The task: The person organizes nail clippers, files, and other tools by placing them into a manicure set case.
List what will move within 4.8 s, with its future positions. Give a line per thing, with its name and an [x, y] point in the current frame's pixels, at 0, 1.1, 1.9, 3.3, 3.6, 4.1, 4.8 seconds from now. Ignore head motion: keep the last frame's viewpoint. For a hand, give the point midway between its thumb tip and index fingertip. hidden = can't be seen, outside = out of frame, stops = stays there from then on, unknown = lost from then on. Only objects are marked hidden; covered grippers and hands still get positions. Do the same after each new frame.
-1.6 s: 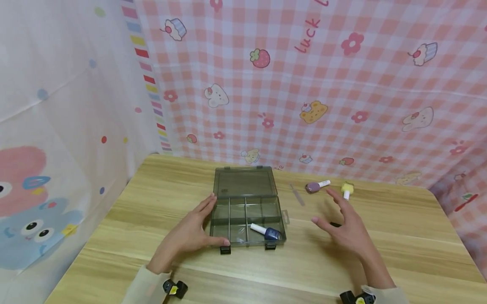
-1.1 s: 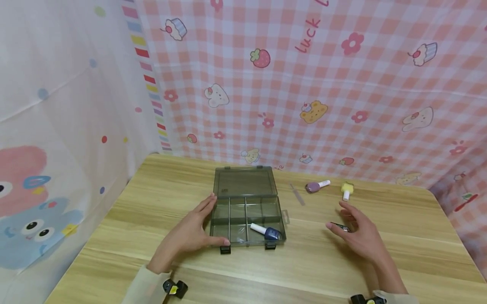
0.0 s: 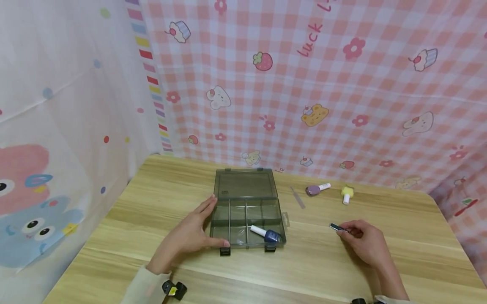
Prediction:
metal nail clipper: [339, 228] [329, 225] [311, 223] [259, 209] [251, 206] [243, 205] [238, 214]
right hand: [333, 226] [323, 223] [307, 221] [259, 209] [250, 206] [242, 204] [238, 203]

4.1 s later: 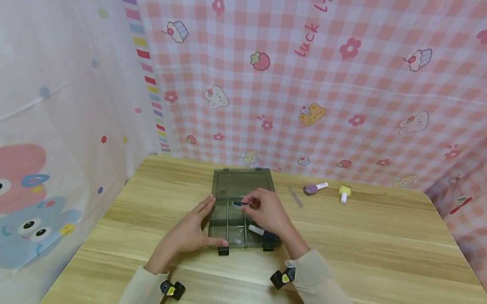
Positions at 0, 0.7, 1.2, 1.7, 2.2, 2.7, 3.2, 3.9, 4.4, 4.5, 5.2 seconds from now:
metal nail clipper: [241, 204] [236, 213] stops
right hand: [240, 203] [236, 203] [238, 202] [250, 194] [269, 186] [285, 185] [291, 190] [294, 198] stops

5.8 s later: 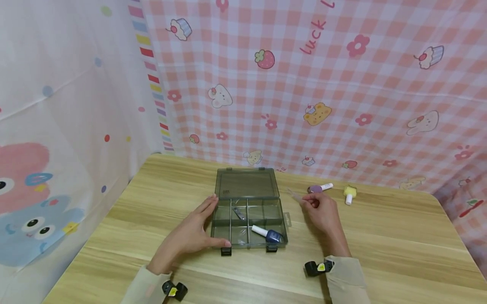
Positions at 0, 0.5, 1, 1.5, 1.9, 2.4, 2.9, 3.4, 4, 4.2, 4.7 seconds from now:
thin gray nail file: [297, 196] [286, 194] [272, 196] [264, 201] [266, 212] stops
right hand: [300, 198] [290, 196] [280, 198] [272, 203] [271, 202] [275, 194] [289, 184] [317, 179] [337, 182] [339, 182] [343, 188]

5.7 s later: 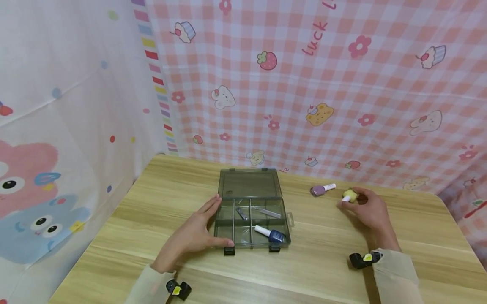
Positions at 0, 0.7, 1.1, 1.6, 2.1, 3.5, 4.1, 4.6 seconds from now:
yellow nail polish bottle: [349, 196] [333, 198] [324, 201] [311, 205] [299, 209] [272, 230] stops
right hand: [339, 193] [324, 195] [315, 199] [303, 203] [291, 208] [274, 211] [287, 198] [300, 194]

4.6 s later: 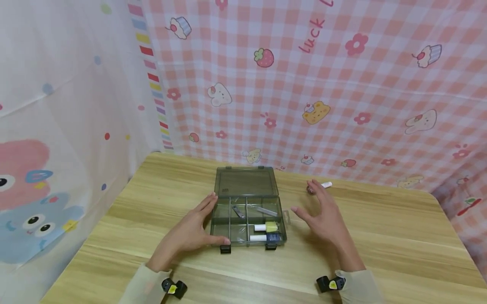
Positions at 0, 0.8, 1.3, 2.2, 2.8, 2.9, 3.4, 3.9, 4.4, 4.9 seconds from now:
purple nail polish bottle: [320, 186] [320, 186] [320, 186] [316, 191] [313, 191] [312, 191] [306, 195] [297, 200] [286, 206] [276, 213]
right hand: [297, 192] [316, 181] [315, 181] [315, 191] [313, 192] [312, 192] [306, 196] [298, 200] [285, 206] [277, 213]

